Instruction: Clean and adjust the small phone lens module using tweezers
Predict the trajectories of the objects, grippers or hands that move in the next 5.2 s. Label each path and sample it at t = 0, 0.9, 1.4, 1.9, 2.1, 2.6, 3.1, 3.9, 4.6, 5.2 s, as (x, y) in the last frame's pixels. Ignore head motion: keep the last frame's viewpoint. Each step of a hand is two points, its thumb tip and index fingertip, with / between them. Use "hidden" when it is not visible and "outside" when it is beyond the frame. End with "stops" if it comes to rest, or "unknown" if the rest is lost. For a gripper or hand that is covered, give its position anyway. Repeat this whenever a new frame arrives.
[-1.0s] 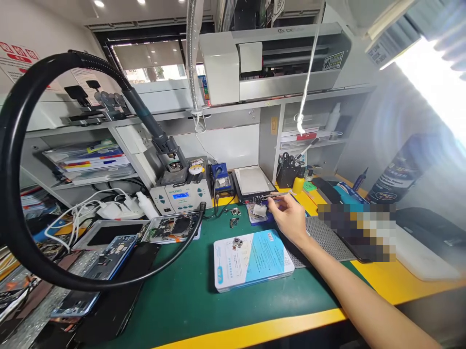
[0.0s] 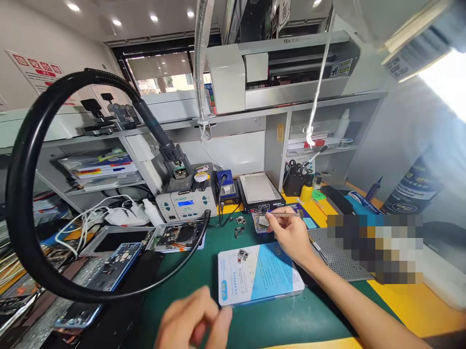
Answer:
flat silver tweezers: (282, 215) (294, 218) (325, 204) (325, 247) (316, 258) (293, 253) (279, 254) (279, 268) (286, 223) (279, 221)
slim pointed metal tweezers: hidden hidden hidden hidden hidden (236, 234) (218, 230) (212, 233) (221, 235) (216, 237)
left hand: (223, 286)/(214, 305) (237, 255)/(237, 261) (244, 261)/(243, 268) (234, 242)/(229, 255) (234, 242)/(230, 256) (239, 248)/(248, 245) (218, 229)/(225, 230) (217, 224)/(222, 228) (229, 233)/(231, 236) (227, 236)/(230, 236)
right hand: (267, 215)/(271, 217) (274, 210)/(274, 217) (305, 194)/(304, 200) (307, 236)/(308, 237) (310, 253)/(307, 254) (246, 250)/(251, 254) (259, 266)/(254, 257) (267, 296)/(251, 251) (260, 212)/(258, 216) (262, 220)/(267, 224)

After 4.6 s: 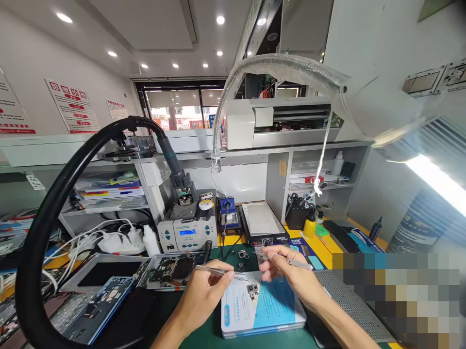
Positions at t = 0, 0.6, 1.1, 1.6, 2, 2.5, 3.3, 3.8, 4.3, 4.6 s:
flat silver tweezers: (290, 261) (288, 262) (287, 261) (289, 263) (283, 270) (283, 272) stops
slim pointed metal tweezers: (220, 271) (216, 278) (218, 279) (217, 280) (219, 282) stops
left hand: (234, 272)/(235, 276) (231, 276)/(233, 275) (234, 280)/(235, 278) (235, 280)/(236, 279) (236, 281)/(238, 285) (235, 283)/(238, 289) stops
right hand: (268, 250)/(264, 254) (269, 260)/(273, 263) (272, 263)/(275, 266) (269, 267)/(272, 270) (267, 278)/(270, 280) (267, 282)/(270, 285) (269, 282)/(271, 286) (264, 281)/(266, 285) stops

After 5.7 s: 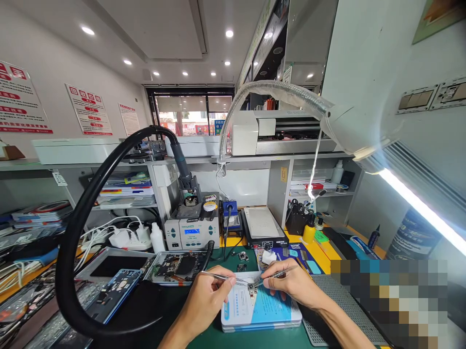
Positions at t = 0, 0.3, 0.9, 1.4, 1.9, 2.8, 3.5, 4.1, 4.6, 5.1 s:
flat silver tweezers: (277, 274) (276, 273) (277, 272) (277, 272) (281, 261) (278, 269) stops
slim pointed metal tweezers: (223, 277) (222, 277) (220, 275) (220, 274) (210, 271) (218, 273) (221, 274) (222, 275) stops
small phone lens module: (253, 288) (253, 287) (252, 287) (252, 287) (239, 268) (251, 282) (251, 283) stops
left hand: (237, 277)/(237, 286) (236, 276)/(236, 284) (235, 275)/(235, 281) (234, 275)/(235, 279) (228, 267)/(231, 270) (232, 271)/(233, 273) (235, 272)/(235, 277) (235, 273)/(235, 280) (235, 274)/(236, 281) (235, 276)/(237, 283)
right hand: (261, 282)/(261, 281) (261, 281)/(261, 280) (261, 280)/(261, 279) (262, 277)/(261, 276) (269, 260)/(269, 262) (260, 273)/(260, 273) (260, 277)/(259, 276) (260, 277)/(259, 278) stops

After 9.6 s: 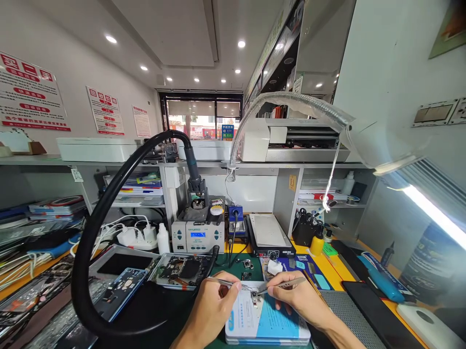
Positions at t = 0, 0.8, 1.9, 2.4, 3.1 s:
flat silver tweezers: (284, 284) (285, 284) (284, 284) (285, 284) (301, 270)
right hand: (265, 288)/(267, 293) (265, 287)/(266, 293) (266, 286)/(266, 292) (266, 287)/(266, 293) (279, 265)/(277, 273)

